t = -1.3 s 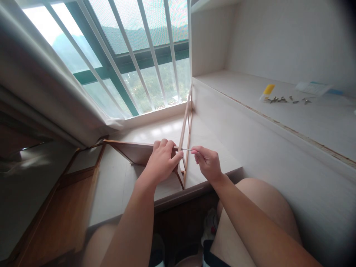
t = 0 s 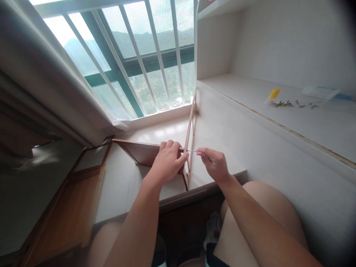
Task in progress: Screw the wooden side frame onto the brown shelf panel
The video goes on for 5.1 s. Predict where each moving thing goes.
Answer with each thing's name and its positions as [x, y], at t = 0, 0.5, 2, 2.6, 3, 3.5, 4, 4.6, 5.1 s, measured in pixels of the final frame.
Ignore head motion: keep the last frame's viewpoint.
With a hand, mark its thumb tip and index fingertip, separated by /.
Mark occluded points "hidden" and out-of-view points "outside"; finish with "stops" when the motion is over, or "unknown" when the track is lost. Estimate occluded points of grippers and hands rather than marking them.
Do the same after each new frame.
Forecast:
right hand: [200, 154]/[196, 154] [199, 152]/[197, 160] [200, 151]/[199, 162] [202, 150]/[201, 160] [200, 153]/[200, 158] [200, 153]/[197, 156] [199, 153]/[198, 159] [201, 152]/[200, 157] [199, 154]/[197, 156]

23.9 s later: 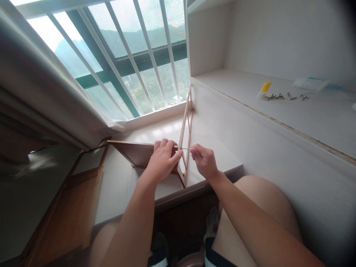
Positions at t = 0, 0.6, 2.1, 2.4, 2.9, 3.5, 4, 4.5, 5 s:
small metal screwdriver: [190, 149] [190, 149] [190, 149] [190, 149] [192, 149] [199, 143] [192, 149] stops
right hand: [192, 150]/[191, 157] [193, 146]/[194, 159] [191, 150]/[191, 155] [192, 149]/[193, 157] [193, 145]/[197, 160] [200, 143]/[203, 154] [193, 149]/[196, 157] stops

